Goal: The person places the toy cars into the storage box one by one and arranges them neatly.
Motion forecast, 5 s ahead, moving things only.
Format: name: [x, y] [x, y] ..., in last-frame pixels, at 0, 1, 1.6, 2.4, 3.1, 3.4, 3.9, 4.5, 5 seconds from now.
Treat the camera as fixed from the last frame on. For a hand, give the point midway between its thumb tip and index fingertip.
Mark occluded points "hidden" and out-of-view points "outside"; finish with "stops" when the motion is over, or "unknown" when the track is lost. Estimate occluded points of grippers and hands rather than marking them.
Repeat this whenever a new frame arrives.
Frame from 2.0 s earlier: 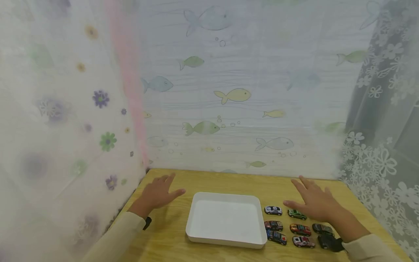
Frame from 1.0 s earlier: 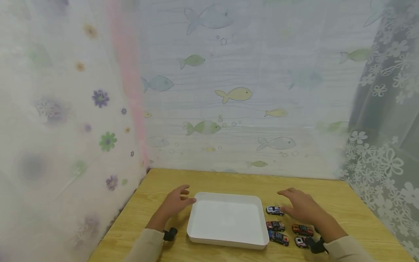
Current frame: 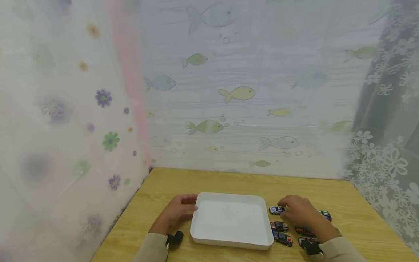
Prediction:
white and blue toy car: [278, 210] [276, 204] [268, 198] [246, 199] [236, 205] [233, 206] [228, 208] [219, 207] [214, 207]
right hand: [277, 211] [275, 207] [267, 201] [247, 202] [237, 207] [234, 209] [229, 210] [222, 210] [215, 209]

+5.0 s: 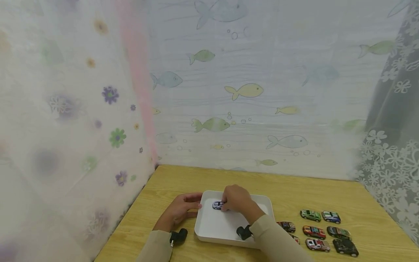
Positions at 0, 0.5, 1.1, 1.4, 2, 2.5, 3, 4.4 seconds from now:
right hand: [221, 208] [219, 208] [218, 206] [220, 203] [234, 199] [248, 201] [265, 205] [284, 226]

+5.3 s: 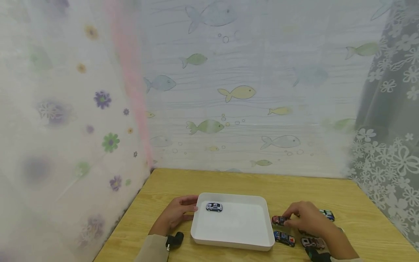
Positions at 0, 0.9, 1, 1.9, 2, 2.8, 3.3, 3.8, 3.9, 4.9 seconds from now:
red and black toy car: [280, 221] [271, 214] [268, 212] [249, 212] [247, 212] [234, 213] [226, 215] [220, 216] [219, 216] [213, 216]
right hand: [280, 222] [271, 215] [267, 213] [250, 212] [248, 212] [235, 214] [226, 215] [220, 216] [220, 216] [214, 216]

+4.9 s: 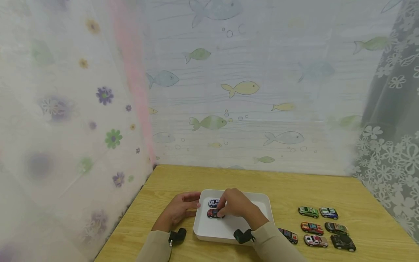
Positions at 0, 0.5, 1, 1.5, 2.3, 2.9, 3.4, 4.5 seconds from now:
right hand: [216, 213] [216, 212] [226, 209] [242, 208] [269, 214] [279, 224] [282, 232] [284, 232]

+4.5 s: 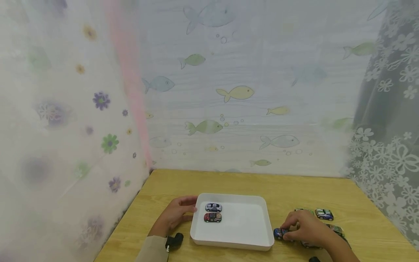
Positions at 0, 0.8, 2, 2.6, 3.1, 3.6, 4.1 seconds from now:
dark blue toy car: [282, 234] [280, 225] [247, 218] [234, 219] [225, 222] [217, 227] [212, 230]
right hand: [280, 234] [276, 225] [244, 218] [230, 219] [222, 222] [214, 226] [209, 229]

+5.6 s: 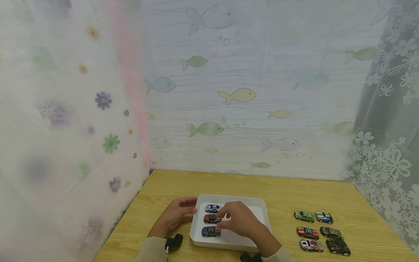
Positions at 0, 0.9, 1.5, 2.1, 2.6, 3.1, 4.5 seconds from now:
green toy car: [304, 216] [304, 216] [304, 216] [304, 216] [304, 215] [304, 215] [282, 204]
right hand: [215, 223] [255, 210] [284, 205] [298, 210] [299, 215] [300, 215] [279, 204]

